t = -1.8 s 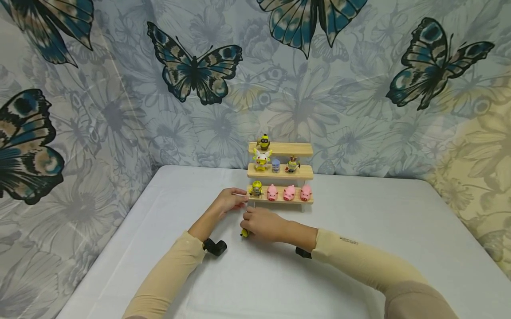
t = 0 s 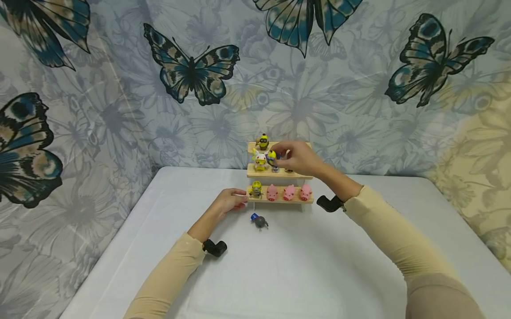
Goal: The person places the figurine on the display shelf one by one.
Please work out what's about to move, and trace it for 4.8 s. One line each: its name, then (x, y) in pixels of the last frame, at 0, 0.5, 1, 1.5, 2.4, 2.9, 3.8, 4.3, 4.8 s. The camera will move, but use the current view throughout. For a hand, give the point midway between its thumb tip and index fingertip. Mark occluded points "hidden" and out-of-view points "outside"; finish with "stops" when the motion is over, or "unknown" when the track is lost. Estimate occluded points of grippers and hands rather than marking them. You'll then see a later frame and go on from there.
yellow and gray minion figurine: (272, 159) (278, 141) stops
right hand: (279, 157) (286, 140) (287, 138) (288, 139) (303, 130) (297, 142) (279, 193) (272, 213) (267, 222)

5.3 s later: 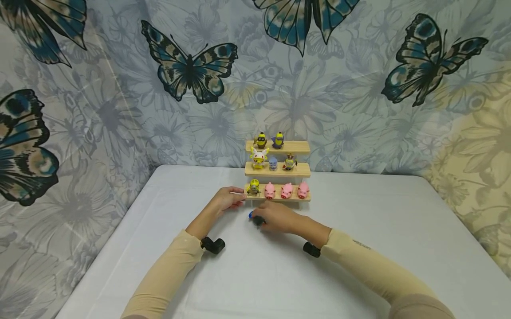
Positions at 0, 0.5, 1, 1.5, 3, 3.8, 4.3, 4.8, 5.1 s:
dark gray and blue eared figurine: (257, 220) (257, 220) (257, 220) (260, 215) (282, 184) (291, 152) (295, 139) stops
right hand: (263, 225) (262, 225) (261, 225) (263, 220) (286, 186) (299, 149) (301, 136) (305, 136) (306, 135)

